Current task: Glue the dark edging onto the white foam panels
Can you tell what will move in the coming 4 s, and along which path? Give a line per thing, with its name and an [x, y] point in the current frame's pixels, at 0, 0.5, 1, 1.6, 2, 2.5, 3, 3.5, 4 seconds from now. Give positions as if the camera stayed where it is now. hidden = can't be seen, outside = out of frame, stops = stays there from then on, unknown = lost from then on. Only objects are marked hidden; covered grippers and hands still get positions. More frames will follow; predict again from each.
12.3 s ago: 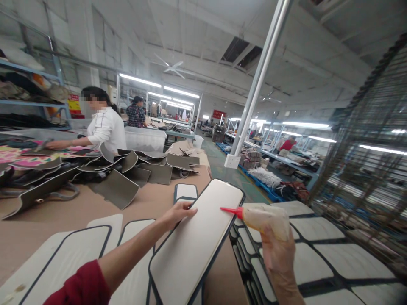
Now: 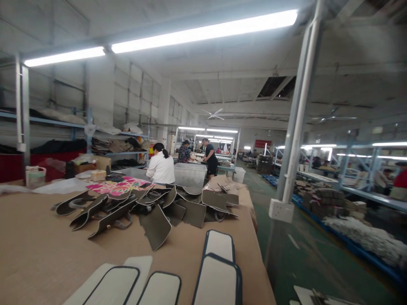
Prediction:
white foam panel with dark edging: [216, 286] [216, 286] outside hidden hidden outside hidden hidden hidden

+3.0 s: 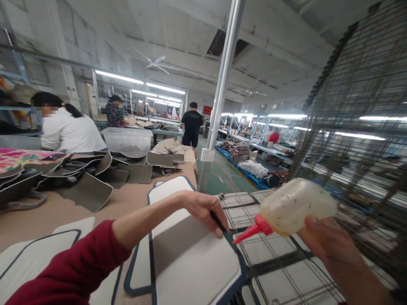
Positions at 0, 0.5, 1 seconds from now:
glue squeeze bottle with red nozzle: [293, 209] [286, 211] [284, 210]

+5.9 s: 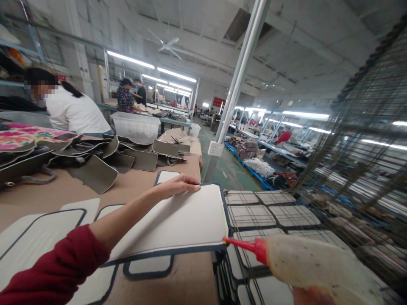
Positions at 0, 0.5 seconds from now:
white foam panel with dark edging: [169, 222] [179, 236]

